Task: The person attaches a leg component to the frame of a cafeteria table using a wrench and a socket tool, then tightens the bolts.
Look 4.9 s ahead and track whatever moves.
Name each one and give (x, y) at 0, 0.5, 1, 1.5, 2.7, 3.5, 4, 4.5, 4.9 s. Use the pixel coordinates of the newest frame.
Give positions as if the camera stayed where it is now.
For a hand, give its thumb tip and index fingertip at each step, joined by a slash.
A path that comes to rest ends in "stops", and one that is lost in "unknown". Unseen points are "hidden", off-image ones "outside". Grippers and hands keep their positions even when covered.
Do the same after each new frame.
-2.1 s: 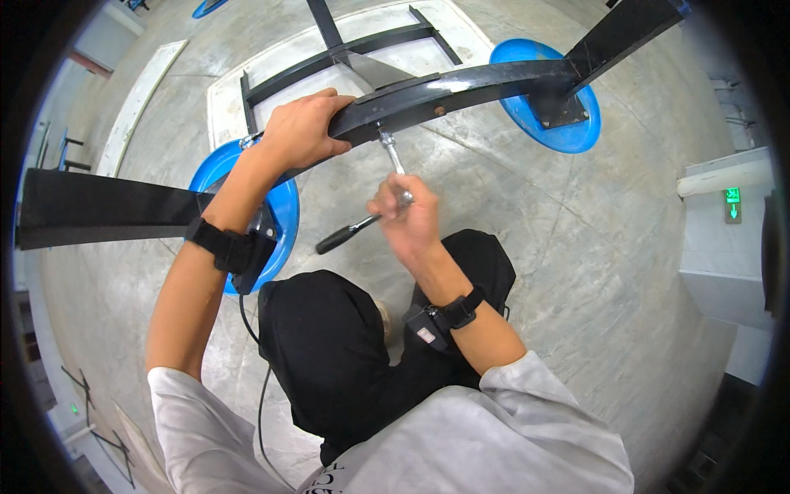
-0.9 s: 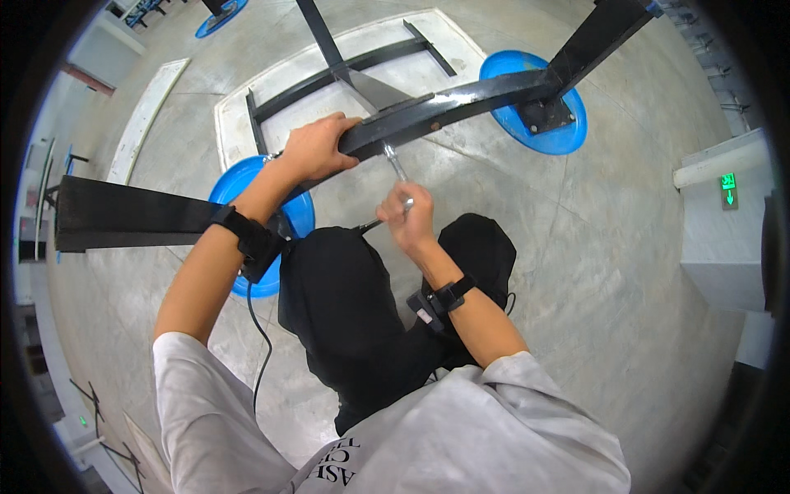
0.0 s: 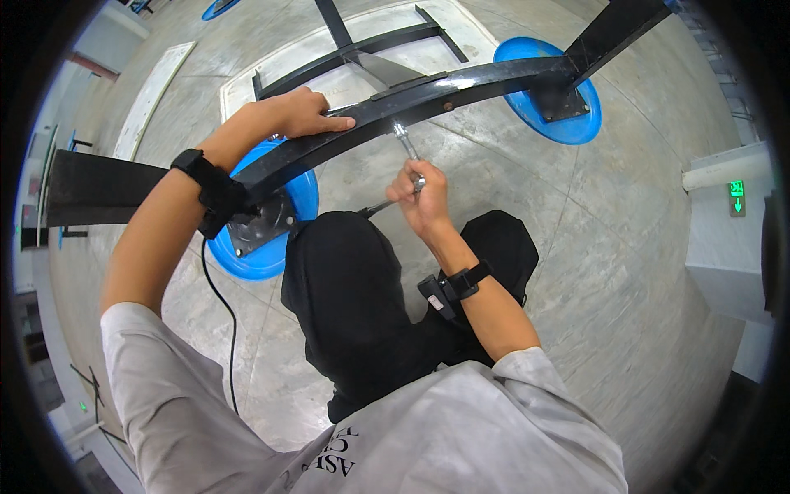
ratchet socket wrench with black grip: (404, 188) (404, 190) (405, 186) (402, 181) (407, 184) (419, 165) (416, 160) (413, 153) (421, 161)
left hand: (352, 123)/(313, 124) (336, 106)/(301, 134) (331, 110)/(300, 131) (332, 108)/(304, 131) (328, 135)/(302, 138) (320, 137)/(290, 136) (328, 134)/(297, 132) (333, 129)/(301, 129) (332, 130)/(306, 126)
right hand: (415, 162)/(413, 173) (412, 162)/(410, 175) (410, 162)/(410, 175) (410, 161)/(410, 173) (409, 164)/(408, 177) (414, 165)/(419, 176) (415, 162)/(421, 170) (411, 165)/(423, 161) (410, 162)/(408, 167)

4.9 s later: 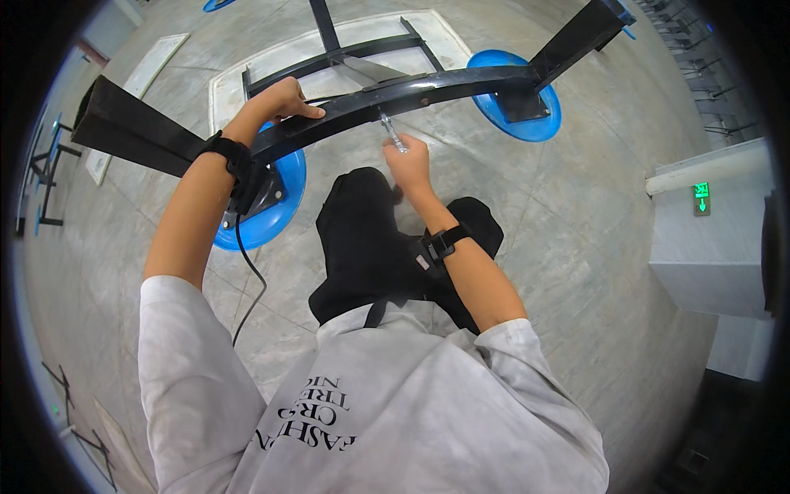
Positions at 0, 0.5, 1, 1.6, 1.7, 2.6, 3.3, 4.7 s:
ratchet socket wrench with black grip: (399, 146) (396, 151) (397, 149) (406, 144) (405, 145) (397, 147) (392, 148) (416, 147)

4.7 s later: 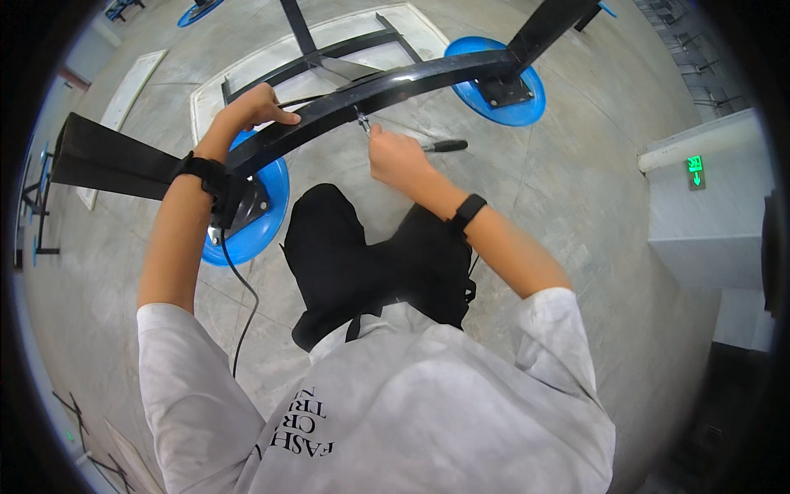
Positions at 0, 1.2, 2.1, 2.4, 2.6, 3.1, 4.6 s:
ratchet socket wrench with black grip: (402, 144) (456, 145) (473, 122) (465, 151) (463, 154) (457, 151) (429, 109)
silver combination wrench: (296, 103) (348, 62) (343, 57) (294, 104) (296, 114) (309, 112) (297, 112)
left hand: (300, 124)/(273, 121) (333, 63)/(328, 67) (318, 64)/(315, 65) (272, 111)/(276, 108) (277, 123)/(282, 120) (282, 124)/(288, 119) (266, 116)/(277, 115)
right hand: (383, 158)/(380, 146) (444, 147)/(441, 147) (456, 122)/(456, 122) (450, 154)/(450, 153) (448, 158)/(447, 157) (443, 154)/(443, 153) (415, 111)/(419, 111)

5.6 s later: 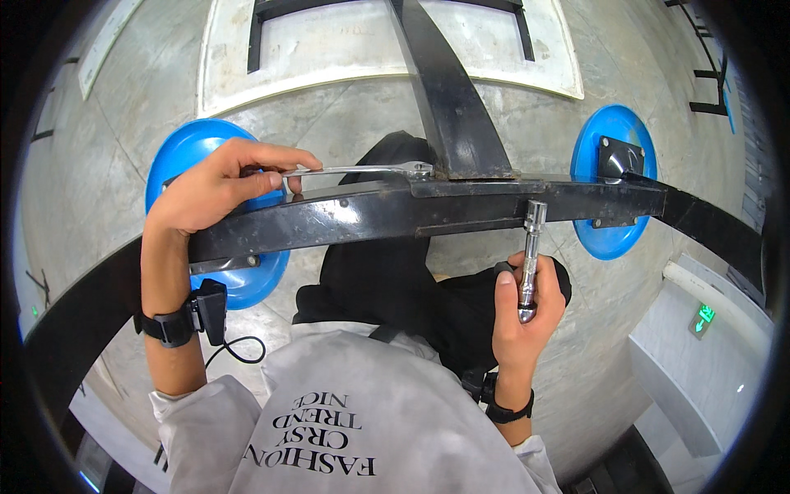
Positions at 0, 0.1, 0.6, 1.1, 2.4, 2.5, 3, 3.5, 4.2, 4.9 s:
ratchet socket wrench with black grip: (528, 278) (528, 278) (525, 271) (521, 271) (469, 323) (464, 328) (405, 296) (404, 295) (416, 271) (422, 288)
left hand: (279, 189)/(313, 173) (281, 189)/(317, 172) (289, 185)/(329, 166) (293, 192)/(334, 171) (307, 230)/(345, 162) (308, 230)/(348, 162) (313, 222)/(349, 156) (314, 221)/(355, 157) (317, 216)/(356, 151) (314, 214)/(352, 147)
right hand: (507, 272)/(515, 264) (506, 271)/(514, 263) (502, 266)/(512, 258) (498, 267)/(509, 260) (485, 291)/(465, 288) (487, 293)/(465, 293) (445, 262)/(434, 264) (451, 261)/(441, 264) (455, 267)/(451, 263) (435, 264)/(425, 259)

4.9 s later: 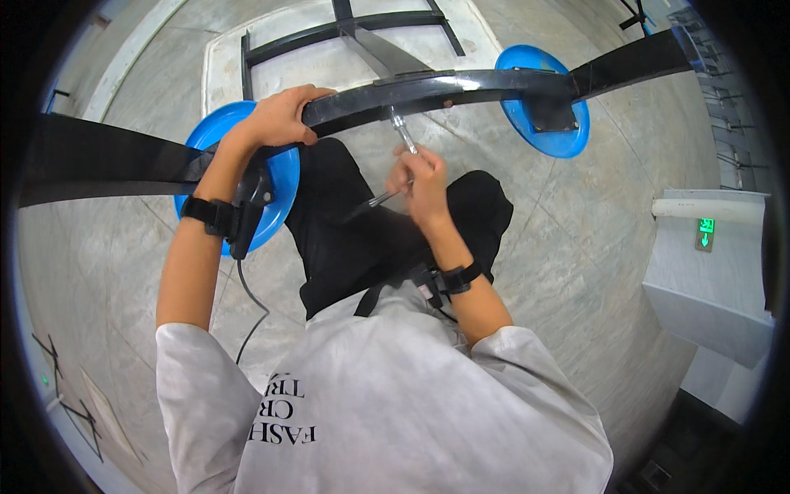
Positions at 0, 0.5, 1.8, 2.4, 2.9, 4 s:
ratchet socket wrench with black grip: (400, 183) (410, 180) (402, 188) (440, 177) (393, 186) (439, 194)
right hand: (404, 156)/(395, 155) (415, 153)/(403, 150) (416, 153)/(407, 148) (435, 176)/(440, 170) (421, 150)/(406, 146) (446, 172)/(430, 171)

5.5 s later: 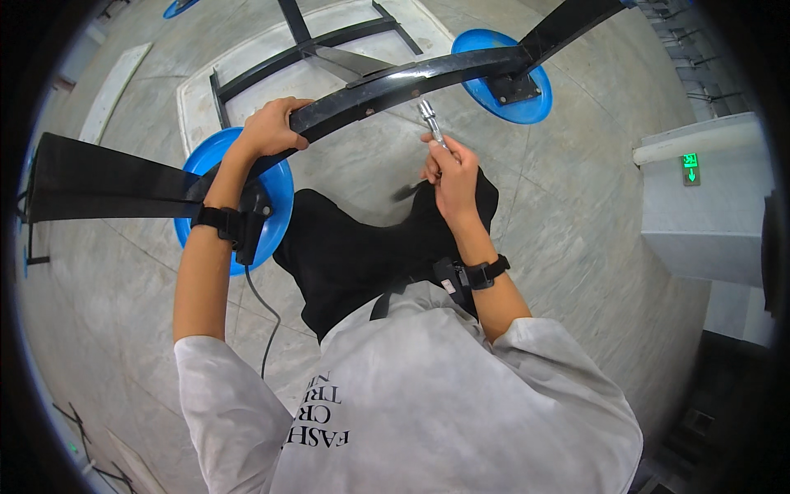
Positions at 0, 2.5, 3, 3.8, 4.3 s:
ratchet socket wrench with black grip: (439, 151) (390, 184) (376, 170) (401, 185) (379, 173)
right hand: (432, 148)/(424, 143) (407, 147)/(393, 146) (398, 139)/(387, 132) (409, 152)/(395, 153) (401, 137)/(390, 134)

